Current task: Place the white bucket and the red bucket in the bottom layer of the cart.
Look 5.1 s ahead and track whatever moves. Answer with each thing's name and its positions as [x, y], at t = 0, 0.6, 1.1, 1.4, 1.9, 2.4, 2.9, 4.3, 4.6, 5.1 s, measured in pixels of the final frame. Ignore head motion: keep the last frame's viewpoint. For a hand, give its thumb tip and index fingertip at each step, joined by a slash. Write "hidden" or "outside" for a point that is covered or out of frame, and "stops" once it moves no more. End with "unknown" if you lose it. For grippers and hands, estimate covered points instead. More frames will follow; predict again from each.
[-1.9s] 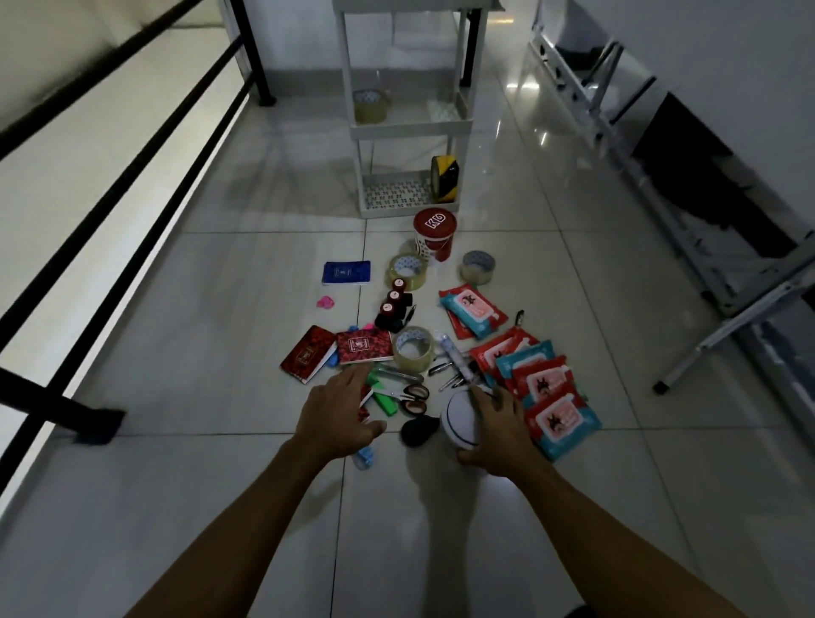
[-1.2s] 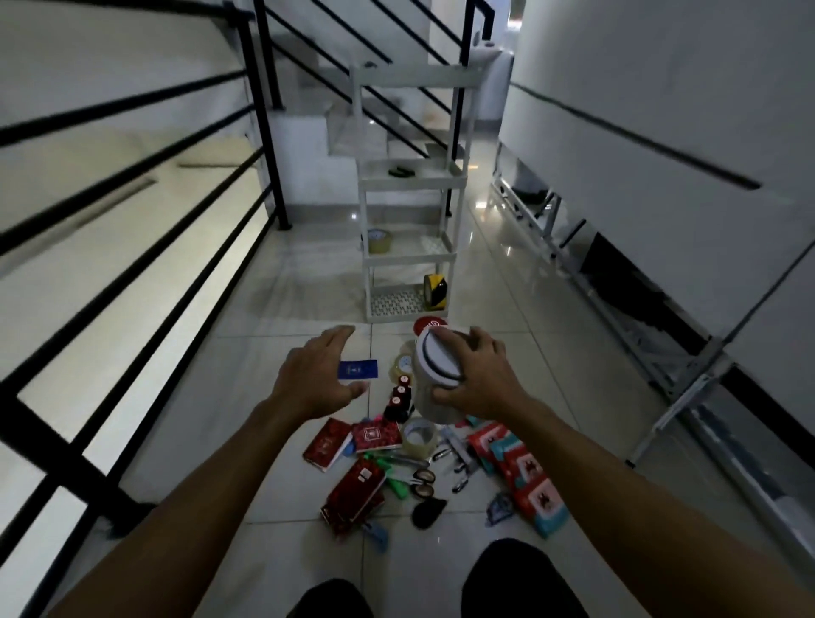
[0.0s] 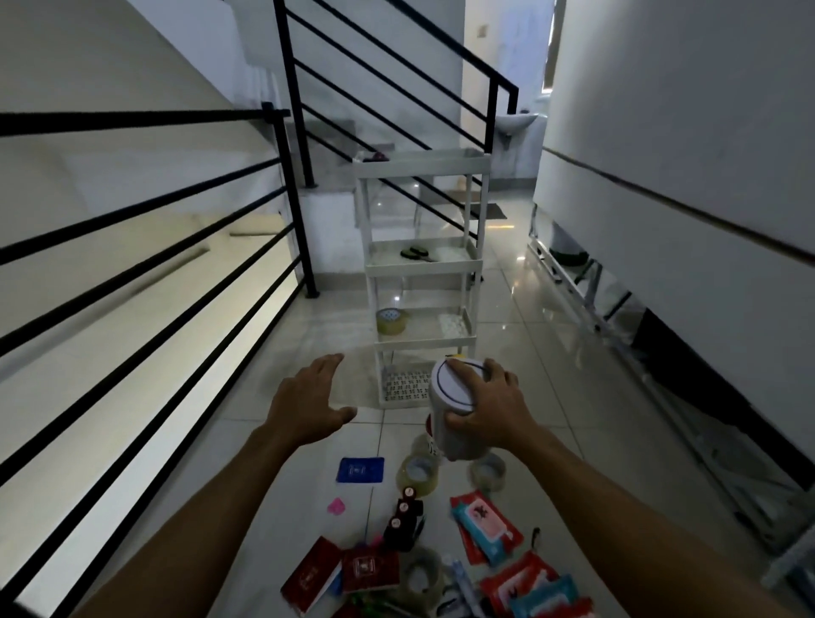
white lidded bucket: [456, 408] [427, 360] [409, 374] [406, 368] [394, 366] [390, 374] [399, 371] stops
red bucket with KD lid: [430, 431] [430, 431] [430, 431] [430, 431] [430, 431] [430, 431] [430, 431] [432, 388] [425, 369] [423, 376]
left hand: [359, 407]/[337, 350] [375, 346]/[357, 317] [387, 344]/[374, 322] [384, 335]/[374, 325] [381, 331]/[379, 333] [382, 331]/[379, 334] [383, 339]/[371, 327] [382, 357]/[379, 356] stops
right hand: [444, 415]/[455, 358] [423, 370]/[428, 331] [404, 390]/[409, 358] [401, 385]/[406, 356] [390, 371]/[395, 350] [391, 380]/[390, 355] [415, 391]/[421, 365] [422, 398]/[433, 367] [414, 377]/[426, 348] [416, 381]/[425, 360]

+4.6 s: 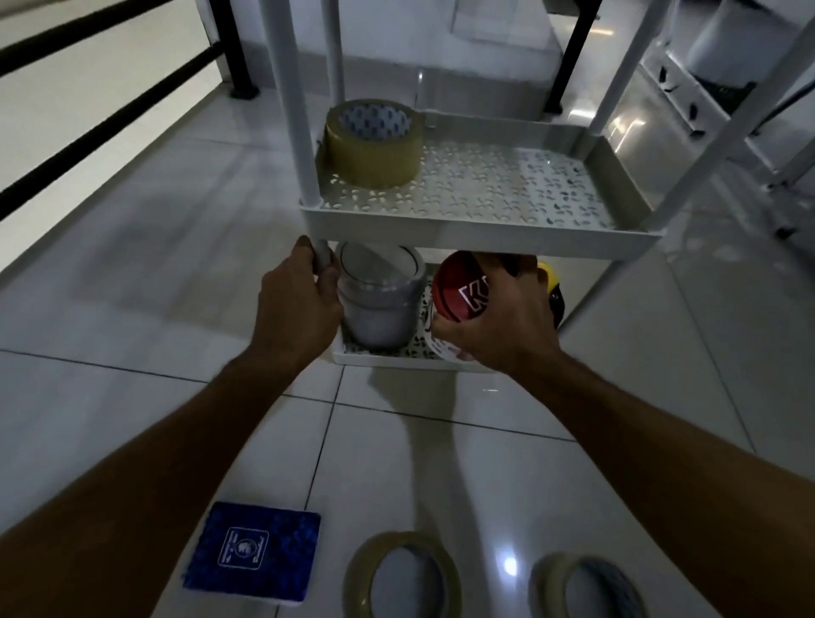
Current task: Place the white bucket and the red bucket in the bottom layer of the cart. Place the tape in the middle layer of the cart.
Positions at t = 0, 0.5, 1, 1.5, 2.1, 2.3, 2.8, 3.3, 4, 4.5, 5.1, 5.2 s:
red bucket with KD lid: [462, 303] [446, 307] [462, 314] stops
clear tape roll: [402, 581] [402, 581] [402, 581] [402, 581] [402, 581] [419, 575] [421, 481] [442, 158] [461, 179] [455, 183] [449, 173] [451, 175]
clear tape roll: [590, 589] [590, 589] [590, 589] [590, 589] [590, 589] [574, 596] [543, 506] [557, 164] [501, 95] [485, 116] [481, 119] [482, 126]
left hand: [332, 262]/[327, 255] [336, 265]/[329, 256] [341, 324]/[313, 297] [335, 495]/[312, 425] outside/[405, 515] outside/[419, 504] [452, 582]/[422, 423] [491, 195]/[440, 79] [504, 194]/[465, 220] [503, 204]/[474, 198] [481, 202]/[440, 218] [477, 204]/[437, 216]
right hand: [428, 324]/[474, 243] [427, 319]/[455, 266] [431, 365]/[467, 299] [443, 501]/[497, 407] outside/[582, 550] outside/[576, 551] [524, 564]/[541, 450] [529, 218]/[555, 80] [480, 120]/[523, 41] [469, 120]/[507, 67] [481, 173]/[480, 139] [491, 175]/[487, 151]

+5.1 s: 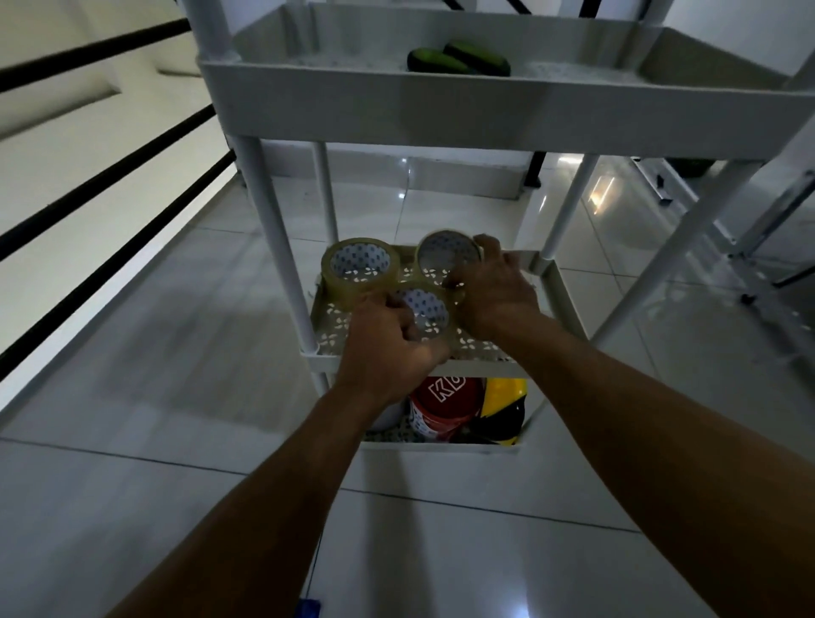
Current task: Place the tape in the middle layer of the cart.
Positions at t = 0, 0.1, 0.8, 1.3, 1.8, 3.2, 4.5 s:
clear tape roll: outside outside outside outside outside outside [525, 331]
left hand: [443, 343]/[411, 358] [440, 344]/[408, 356] [459, 350]/[439, 332] [424, 408]/[391, 331] unknown
right hand: [449, 301]/[448, 271] [457, 301]/[454, 280] [458, 319]/[470, 254] [463, 390]/[502, 298] unknown

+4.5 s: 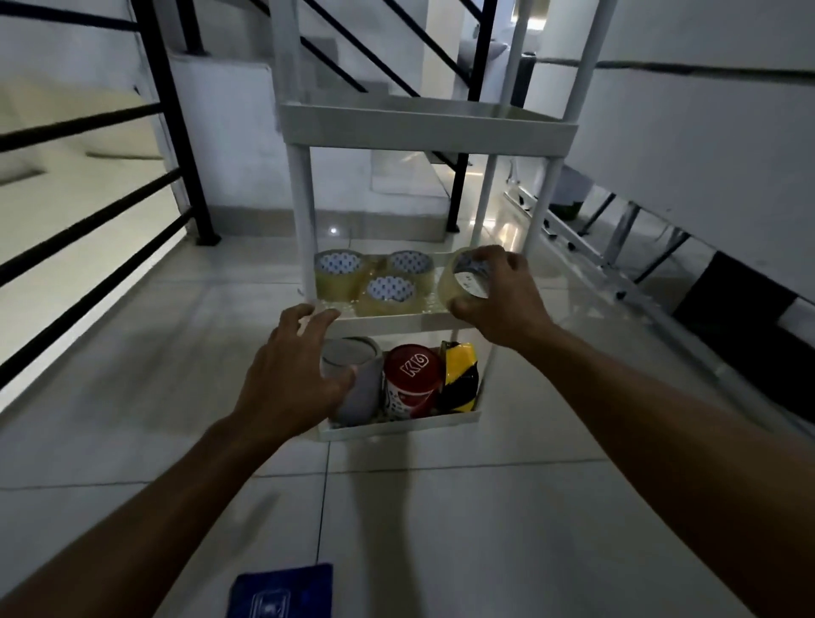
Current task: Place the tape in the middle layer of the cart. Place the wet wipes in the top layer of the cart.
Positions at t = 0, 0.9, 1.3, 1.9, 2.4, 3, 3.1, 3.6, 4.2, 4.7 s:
red and teal wet wipes pack: outside outside outside outside outside [428, 497] [420, 460] [473, 211] [473, 44] [466, 117]
left hand: [358, 370]/[335, 308] [377, 395]/[363, 348] [314, 528]/[308, 461] outside/[337, 555] [381, 617]/[380, 535] [414, 471]/[416, 458] [404, 436]/[405, 425] [345, 294]/[331, 264] [389, 74]/[383, 48] [385, 84]/[385, 86]
right hand: [450, 301]/[475, 252] [460, 347]/[480, 310] [440, 476]/[449, 421] outside/[508, 562] outside/[527, 592] [403, 554]/[430, 438] [404, 525]/[429, 423] [451, 264]/[496, 177] [460, 49]/[497, 42] [467, 100]/[511, 99]

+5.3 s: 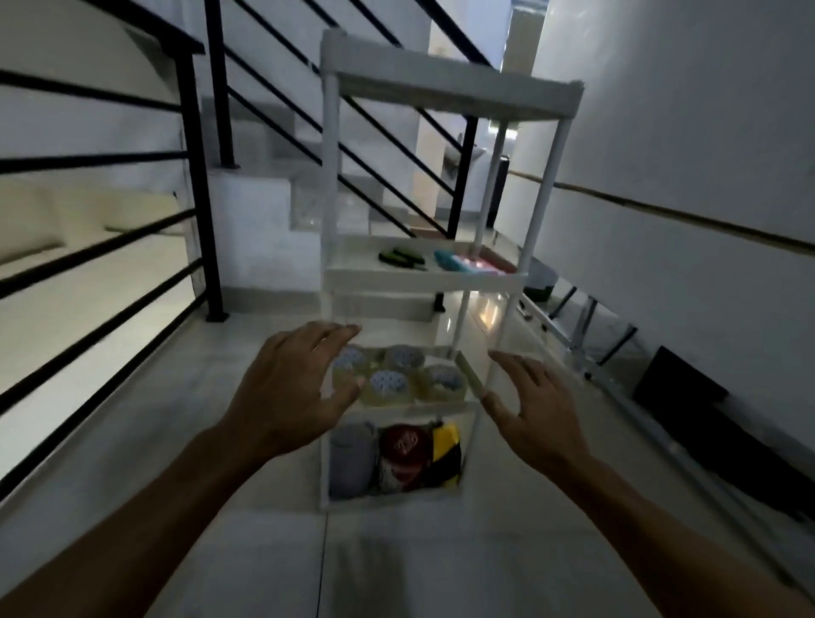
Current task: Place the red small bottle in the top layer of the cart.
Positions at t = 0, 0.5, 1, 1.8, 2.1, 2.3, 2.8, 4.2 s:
small dark bottle with red cap: outside outside outside outside outside [323, 528] [353, 179] [378, 36]
small dark bottle with red cap: outside outside outside outside [405, 615] [401, 502] [469, 144] [385, 18]
left hand: [362, 381]/[356, 328] outside outside outside outside [334, 544]/[327, 508] [369, 136]/[362, 92] outside
right hand: [485, 387]/[496, 347] outside outside outside outside/[392, 578] [399, 510]/[392, 469] [464, 153]/[447, 123] [388, 26]/[364, 14]

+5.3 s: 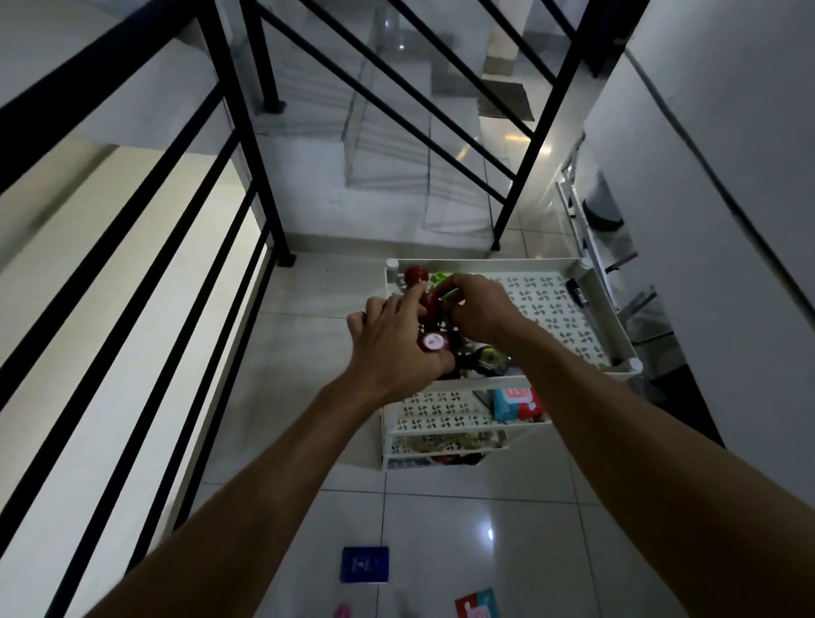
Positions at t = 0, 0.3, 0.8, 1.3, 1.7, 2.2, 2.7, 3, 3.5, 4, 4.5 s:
small dark bottle with red cap: [434, 348] [438, 354] [438, 354] [439, 360] [437, 362] [438, 378] hidden hidden hidden hidden hidden
small dark bottle with red cap: [430, 310] [427, 308] [437, 319] [425, 334] [425, 334] [425, 334] hidden hidden hidden hidden hidden
small dark bottle with red cap: outside outside outside outside outside outside outside outside outside outside [421, 598]
small dark bottle with red cap: [415, 279] [416, 279] [413, 300] [420, 308] [418, 308] [426, 339] hidden hidden hidden hidden hidden
small pink plastic item: [343, 610] [343, 610] [343, 610] [343, 610] [343, 610] [343, 610] [343, 610] [343, 610] [343, 610] [343, 608] [356, 600]
left hand: [454, 353]/[427, 276] [404, 288]/[410, 263] [401, 323]/[411, 274] [400, 326]/[412, 318] [394, 331]/[411, 315] [391, 456]/[379, 407] outside outside outside outside/[350, 591] [364, 616]/[363, 598]
right hand: [450, 307]/[436, 292] [422, 314]/[429, 286] [454, 342]/[435, 304] [450, 378]/[434, 331] [446, 385]/[437, 335] [492, 465]/[507, 408] outside/[462, 617] outside outside/[405, 608] outside [415, 610]/[419, 602]

